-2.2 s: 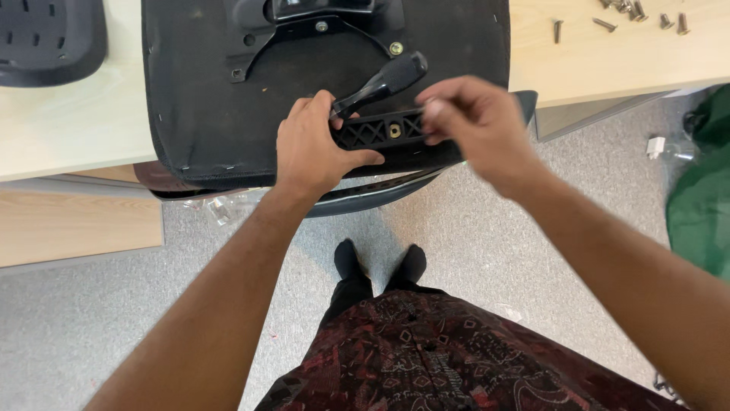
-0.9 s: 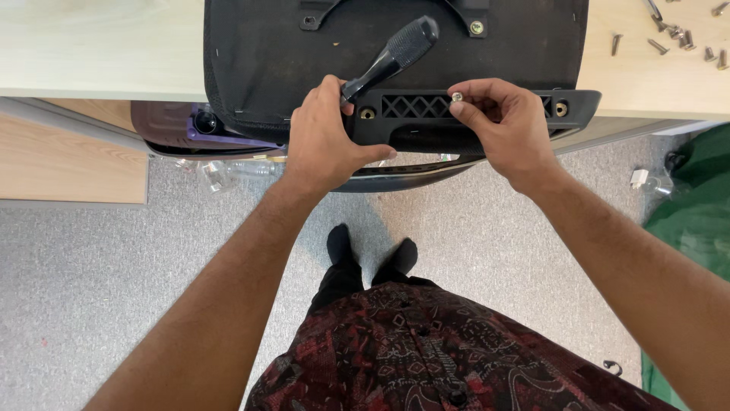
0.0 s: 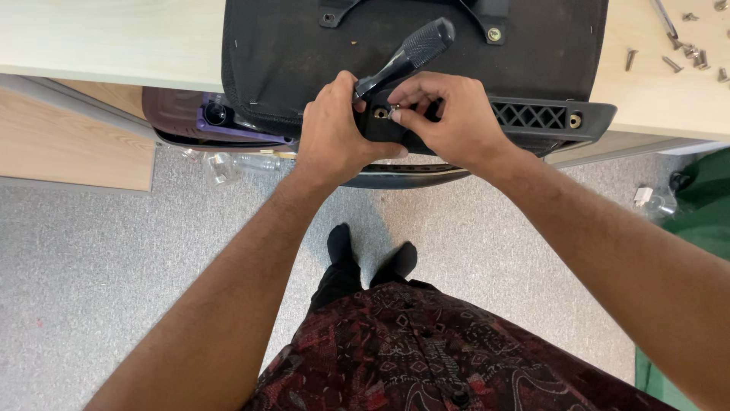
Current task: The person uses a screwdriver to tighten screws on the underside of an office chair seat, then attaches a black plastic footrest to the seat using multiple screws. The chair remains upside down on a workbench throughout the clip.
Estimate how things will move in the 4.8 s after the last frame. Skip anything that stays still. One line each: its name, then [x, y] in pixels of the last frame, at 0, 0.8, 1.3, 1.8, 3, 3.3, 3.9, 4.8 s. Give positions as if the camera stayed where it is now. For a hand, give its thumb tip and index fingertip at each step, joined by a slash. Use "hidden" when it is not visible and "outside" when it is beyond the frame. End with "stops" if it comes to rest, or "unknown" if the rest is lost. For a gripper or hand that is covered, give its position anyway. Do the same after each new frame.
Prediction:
black plastic armrest with lattice bar: [502, 119] [503, 124] [511, 121] [462, 117] [479, 119] [479, 119] [464, 124] [482, 123]
black-handled screwdriver: [386, 78] [387, 80] [385, 79] [391, 56] [433, 29] [440, 29] [415, 41] [483, 25]
left hand: [402, 154]/[362, 103] [401, 156]/[362, 106] [401, 157]/[363, 103] [404, 155]/[365, 98] [401, 157]/[360, 66] [401, 157]/[360, 69] [402, 162]/[364, 72] [403, 160]/[367, 73]
right hand: [396, 117]/[395, 102] [386, 118]/[382, 103] [401, 115]/[392, 99] [420, 24]/[412, 8] outside outside outside outside

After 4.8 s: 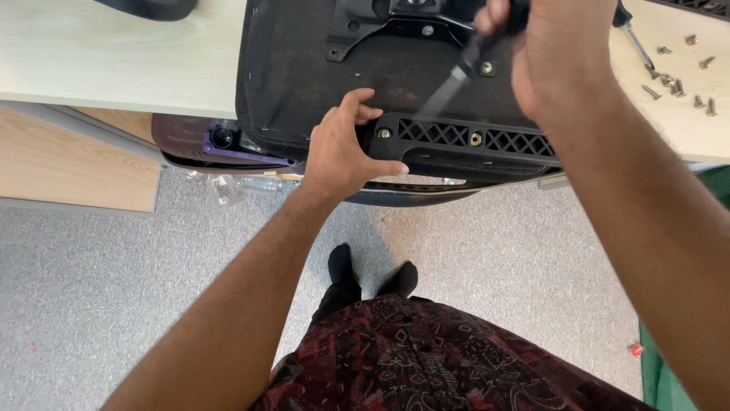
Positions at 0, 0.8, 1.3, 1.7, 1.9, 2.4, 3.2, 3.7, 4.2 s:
black plastic armrest with lattice bar: [476, 139] [425, 134] [426, 133] [427, 133] [427, 132] [428, 130] [499, 143] [495, 144] [439, 137]
black-handled screwdriver: [474, 53] [449, 119] [447, 122] [447, 123] [447, 121] [449, 119] [413, 136] [409, 132] [480, 177]
metal screw: [384, 134] [385, 136] [386, 135] [389, 134] [388, 133] [388, 131] [384, 133] [382, 131] [434, 115]
left hand: [402, 173]/[368, 93] [381, 134]/[374, 126] [378, 130]/[371, 131] [387, 134]/[379, 133] [385, 132]/[381, 131] [383, 130]/[378, 128] [378, 129]/[370, 128] [375, 123]/[373, 127] [379, 128]/[357, 118]
right hand: outside [431, 162]/[424, 121] [433, 162]/[423, 119] [430, 160]/[419, 118] [430, 158]/[420, 117] [433, 154]/[426, 115] [394, 148]/[387, 131] [385, 139]/[396, 131] [439, 115]/[439, 116]

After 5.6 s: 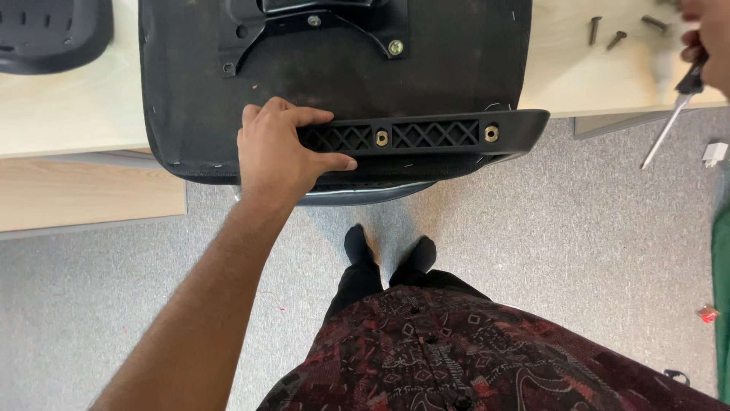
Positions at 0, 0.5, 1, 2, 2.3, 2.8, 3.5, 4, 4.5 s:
black plastic armrest with lattice bar: [382, 138] [392, 142] [387, 137] [340, 151] [354, 146] [422, 148] [427, 146] [439, 147] [442, 150]
black-handled screwdriver: [689, 85] [677, 78] [658, 69] [403, 205] [412, 202] [381, 189] [333, 124] [339, 120] [397, 184]
metal screw: hidden hidden hidden [350, 145] [361, 138] [309, 143] [304, 145] [308, 147] [324, 137]
left hand: [351, 173]/[325, 122] [361, 172]/[335, 122] [357, 169]/[330, 118] [336, 174]/[298, 110] [325, 196]/[292, 129] [322, 195]/[300, 127] [323, 194]/[302, 127] [321, 194]/[301, 131] [321, 194]/[300, 135]

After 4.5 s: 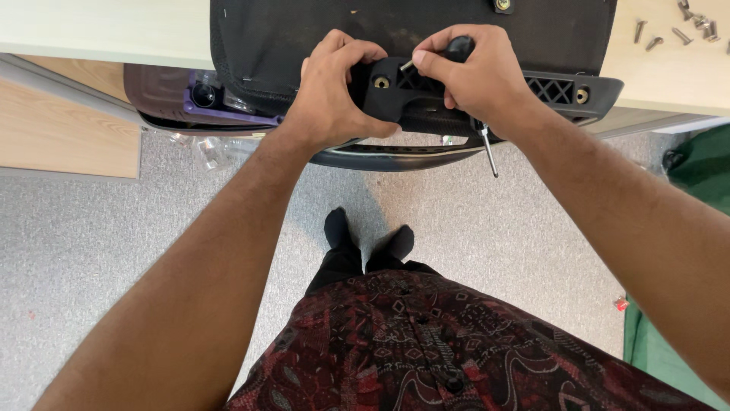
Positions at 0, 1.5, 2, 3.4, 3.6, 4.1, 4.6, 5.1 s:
black plastic armrest with lattice bar: [534, 89] [527, 86] [520, 86] [479, 80] [479, 79] [478, 80] [476, 82] [442, 83]
black-handled screwdriver: [478, 122] [444, 57] [420, 52] outside outside outside outside outside
metal screw: [407, 66] [394, 81] [380, 84] [375, 83] stops
right hand: [418, 61]/[419, 58] [403, 72]/[403, 69] [384, 75]/[388, 70] outside outside outside outside outside

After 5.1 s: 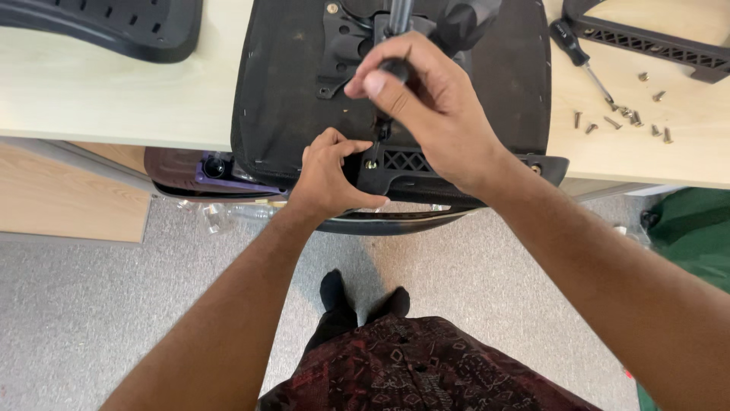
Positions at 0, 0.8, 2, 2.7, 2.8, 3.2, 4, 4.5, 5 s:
black plastic armrest with lattice bar: [427, 164] [443, 172] [451, 170] [457, 178] [458, 180] [428, 176] [441, 170] [458, 180] [458, 180]
black-handled screwdriver: [384, 118] [396, 130] [405, 121] [397, 128] [393, 126] [412, 125] [409, 129] [400, 121] [400, 127]
left hand: [382, 206]/[368, 150] [384, 210]/[371, 154] [384, 209]/[370, 151] [382, 211]/[369, 157] [383, 213]/[370, 158] [383, 214]/[369, 158] [393, 199]/[368, 133] [416, 137]/[387, 128] [403, 146]/[379, 141]
right hand: [375, 83]/[375, 79] [416, 68]/[404, 74] [432, 47]/[416, 69] [390, 76]/[384, 94] [388, 63]/[385, 85] [447, 69]/[424, 72] [432, 73]/[413, 85] [404, 74]/[393, 81] [403, 91]/[398, 97]

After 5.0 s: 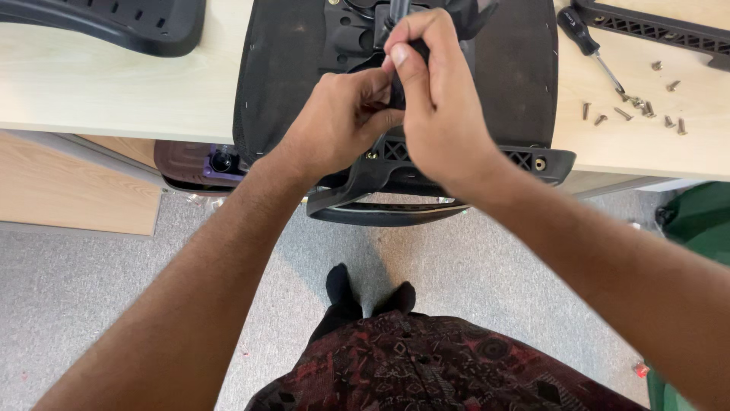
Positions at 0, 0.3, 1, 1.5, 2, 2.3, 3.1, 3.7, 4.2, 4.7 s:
black-handled screwdriver: [396, 96] [387, 93] [389, 106] [404, 57] [378, 92] [387, 93] [386, 89] [395, 66] [389, 89] [388, 89]
left hand: [401, 118]/[375, 113] [405, 111]/[375, 113] [409, 118]/[394, 98] [402, 118]/[396, 109] [397, 118]/[383, 106] [398, 115]/[388, 95] [395, 108]/[376, 103] [398, 114]/[378, 99] [406, 116]/[371, 99] [401, 111]/[381, 96]
right hand: [397, 55]/[392, 61] [382, 58]/[369, 50] [374, 77]/[386, 45] [379, 61]/[388, 54] [399, 76]/[354, 20] [392, 73]/[373, 41] [396, 75]/[372, 37] [371, 84]/[385, 21] [394, 75]/[388, 33] [399, 75]/[374, 22]

